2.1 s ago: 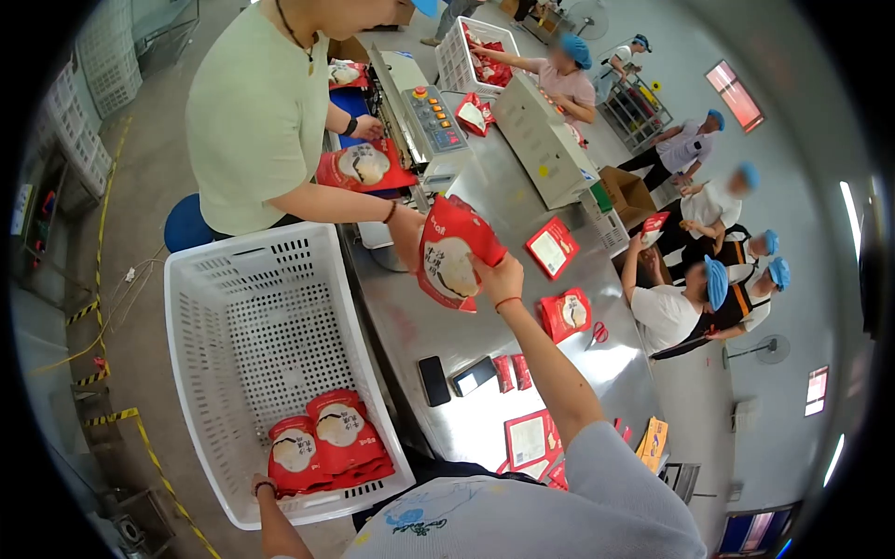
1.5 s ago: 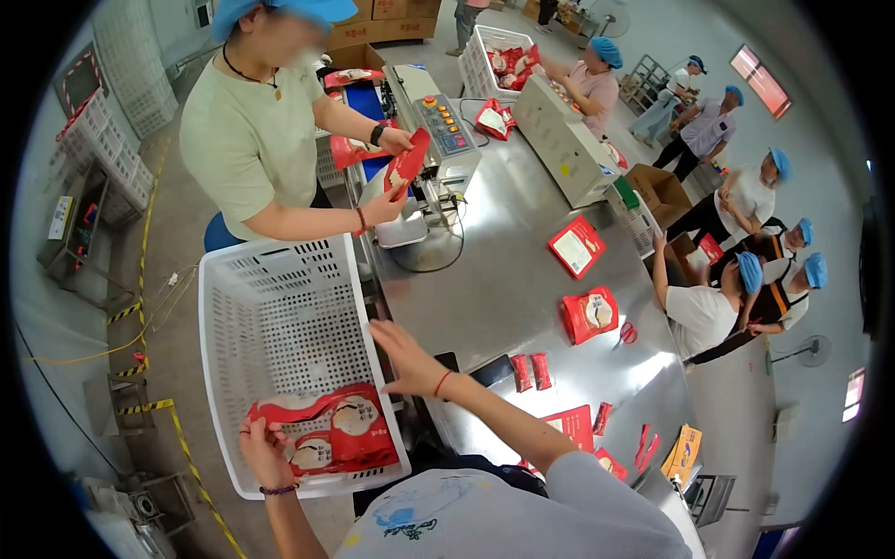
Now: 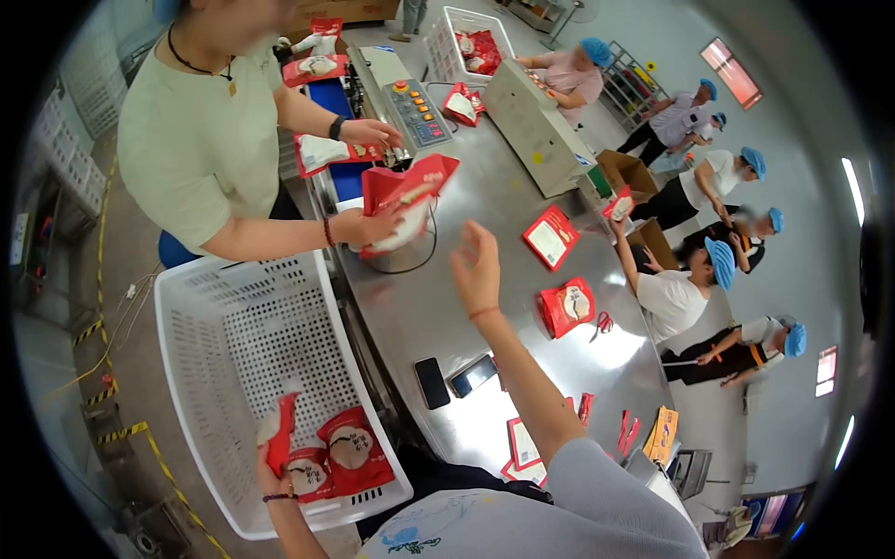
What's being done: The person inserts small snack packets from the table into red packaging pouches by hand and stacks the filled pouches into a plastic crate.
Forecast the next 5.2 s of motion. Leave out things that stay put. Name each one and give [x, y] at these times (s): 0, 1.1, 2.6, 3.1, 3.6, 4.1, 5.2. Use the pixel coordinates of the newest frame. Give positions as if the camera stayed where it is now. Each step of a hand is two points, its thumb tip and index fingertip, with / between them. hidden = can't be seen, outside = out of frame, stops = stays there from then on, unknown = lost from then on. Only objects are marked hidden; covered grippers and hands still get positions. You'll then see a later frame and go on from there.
red filled snack pouch: [278, 430] [457, 270] hidden [463, 206] [463, 206] [463, 206] hidden
red filled snack pouch: [308, 475] [300, 475] [359, 407] [436, 255] [410, 242] [411, 230] hidden
red filled snack pouch: hidden hidden [329, 494] [304, 476] [306, 473] [309, 472] [377, 327]
left hand: [265, 441]/[267, 435] [322, 440]/[318, 443] [287, 433]/[322, 441] [340, 471]/[323, 470] [346, 479]/[325, 481] [345, 474]/[336, 476] [308, 431]/[297, 433]
right hand: [446, 261]/[457, 229] [483, 269]/[484, 262] [398, 404]/[392, 389] [450, 266]/[458, 261] [418, 248]/[423, 246] [417, 238]/[424, 233] [428, 269]/[426, 255]

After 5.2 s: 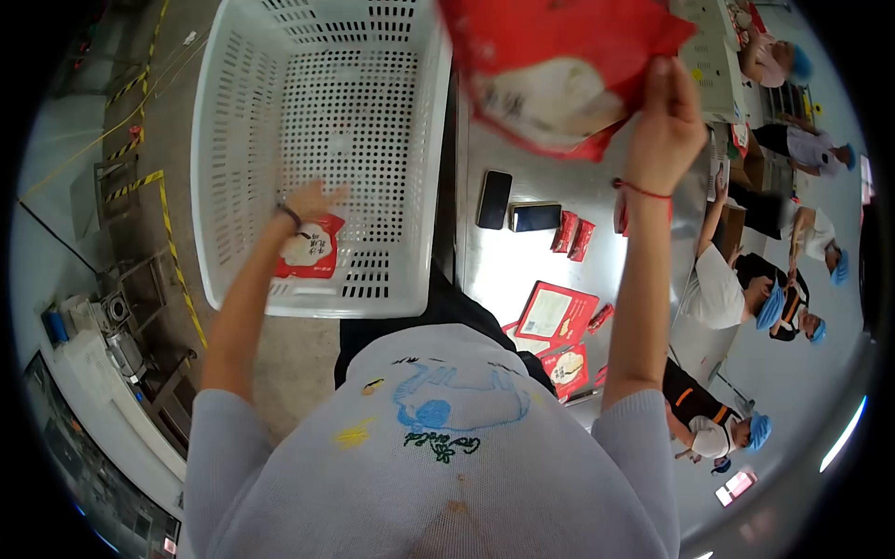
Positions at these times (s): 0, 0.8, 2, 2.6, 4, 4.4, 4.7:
red filled snack pouch: [308, 247] [349, 178] outside [422, 7] [746, 368] stops
red filled snack pouch: [648, 216] [648, 216] [648, 216] [651, 216] [671, 443] [664, 467] [657, 478]
left hand: [343, 192]/[327, 191] [274, 188]/[277, 178] outside outside [703, 427]/[700, 413] [697, 452]/[698, 442] [689, 461]/[692, 453]
right hand: [651, 60]/[648, 47] [651, 25]/[646, 14] [597, 296]/[597, 302] [641, 216]/[631, 231] [707, 447]/[704, 438] [690, 484]/[688, 472] [671, 497]/[675, 490]

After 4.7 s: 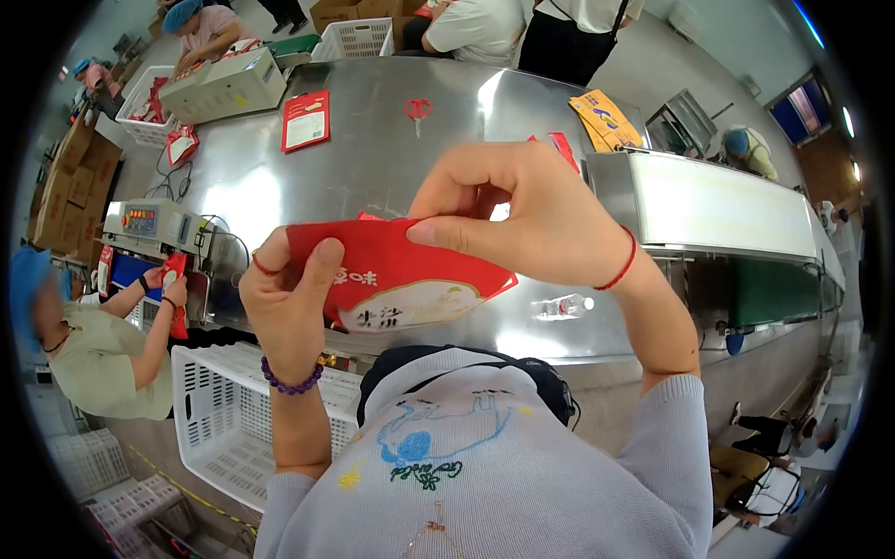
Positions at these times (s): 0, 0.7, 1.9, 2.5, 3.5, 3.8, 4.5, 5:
red filled snack pouch: [399, 277] [476, 289] [345, 229] [444, 245] [472, 254] [479, 278] stops
left hand: [322, 241]/[327, 224] [432, 229]/[438, 225] [295, 186]/[307, 188] [424, 237]/[425, 227] [450, 250]/[455, 241] unknown
right hand: [432, 236]/[431, 217] [479, 217]/[492, 203] [415, 247]/[411, 189] [466, 259]/[462, 240] [498, 249]/[487, 242] [491, 266]/[485, 263] [485, 236]/[495, 233] [481, 241]/[496, 236]

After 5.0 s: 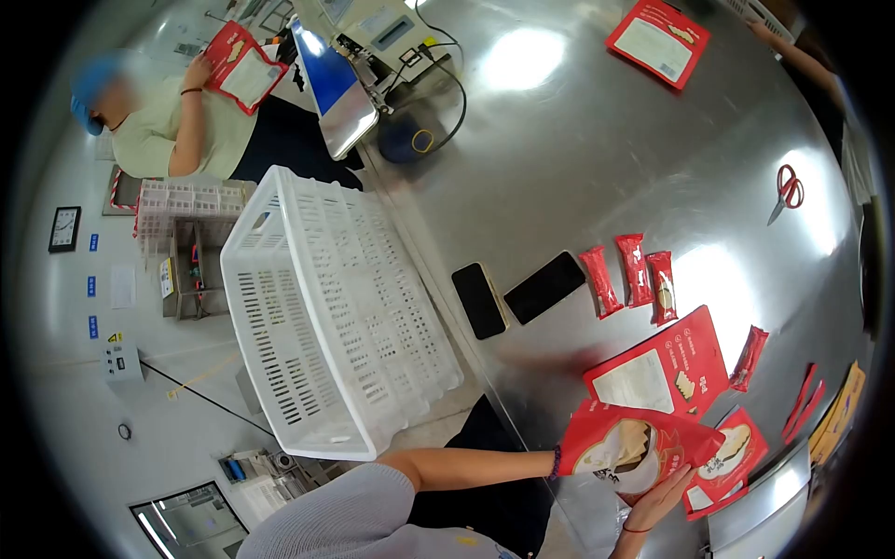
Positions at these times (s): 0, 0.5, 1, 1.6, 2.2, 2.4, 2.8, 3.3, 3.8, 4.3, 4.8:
red filled snack pouch: [636, 447] [627, 468] [786, 431] stops
bunch of small red snack packets: hidden [547, 405] [572, 370] [543, 383] [530, 374] [524, 377] [509, 365] [493, 373] [512, 366] stops
red pouch with white label: [657, 370] [657, 370] [657, 370] [663, 373] [678, 401] [660, 396] [642, 372] [636, 363] [636, 360] [626, 358] [629, 357]
right hand: [683, 467]/[695, 463] [707, 493]/[715, 486] [675, 413]/[686, 395] [649, 378]/[660, 370] [714, 449]/[718, 455] [669, 461]/[662, 462] [585, 433]/[612, 419] [580, 372]/[589, 378] [585, 371]/[586, 367] [571, 370]/[577, 372] [577, 369]/[583, 370]

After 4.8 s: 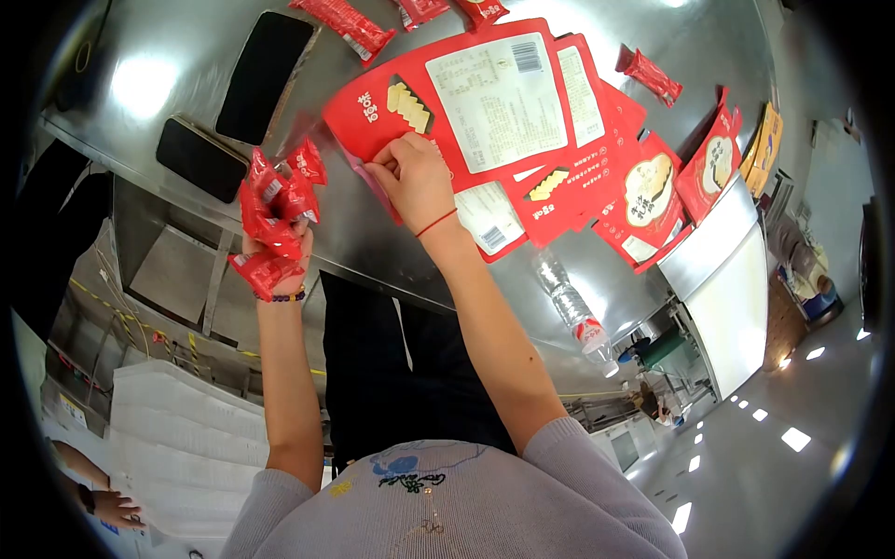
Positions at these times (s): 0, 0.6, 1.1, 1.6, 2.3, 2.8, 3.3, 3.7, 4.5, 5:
bunch of small red snack packets: [278, 214] [324, 184] [323, 170] [324, 162] [323, 157] [323, 154] [334, 152] [345, 156] [348, 147] [348, 145]
red pouch with white label: [454, 112] [463, 120] [475, 149] [472, 131] [472, 125] [471, 105] [457, 86] [470, 105] [480, 113] [487, 108]
left hand: [242, 211]/[272, 181] [287, 156]/[291, 147] [298, 144]/[277, 135] [305, 145]/[270, 134] [321, 153]/[273, 146] [305, 129]/[288, 116] [345, 119]/[315, 96] [345, 112]/[312, 101] [342, 101]/[318, 120] [341, 102]/[316, 109]
right hand: [375, 163]/[385, 161] [389, 160]/[399, 159] [402, 184]/[417, 179] [407, 164]/[407, 148] [397, 148]/[402, 126] [413, 115]/[420, 107] [386, 143]/[393, 132] [408, 163]/[417, 151] [427, 156]/[432, 142] [403, 173]/[429, 156]

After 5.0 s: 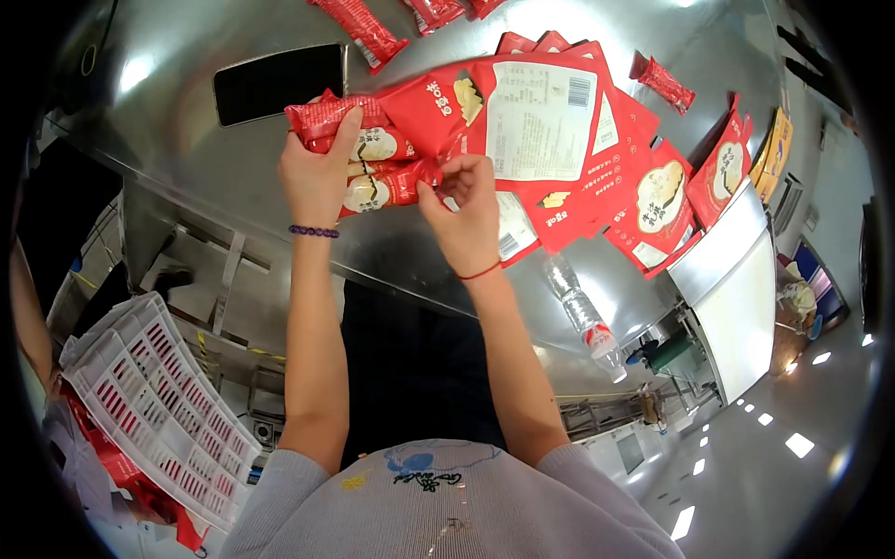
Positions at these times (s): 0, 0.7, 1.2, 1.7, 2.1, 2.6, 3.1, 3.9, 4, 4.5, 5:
bunch of small red snack packets: [364, 154] [415, 134] [409, 207] [390, 129] hidden hidden hidden hidden hidden hidden hidden
red pouch with white label: [503, 119] [527, 131] [526, 224] [527, 143] [544, 212] [603, 227] [658, 288] [652, 296] [675, 374] outside outside
small red snack packet: [434, 10] [434, 10] [434, 10] [434, 10] [434, 10] [434, 10] [434, 10] [640, 377] [601, 397] hidden hidden
left hand: [356, 110]/[330, 116] [421, 160]/[407, 118] [378, 231]/[355, 203] [447, 137]/[453, 139] [528, 206]/[506, 196] [629, 253]/[628, 266] outside [644, 458]/[690, 416] [600, 461]/[628, 436] outside outside
right hand: [419, 183]/[446, 166] [449, 169]/[452, 155] [444, 233]/[463, 188] [434, 165]/[479, 98] [492, 284]/[601, 206] [568, 293]/[659, 233] [704, 348]/[711, 306] [652, 353]/[654, 355] [653, 387]/[650, 387] [623, 552]/[573, 547] unknown

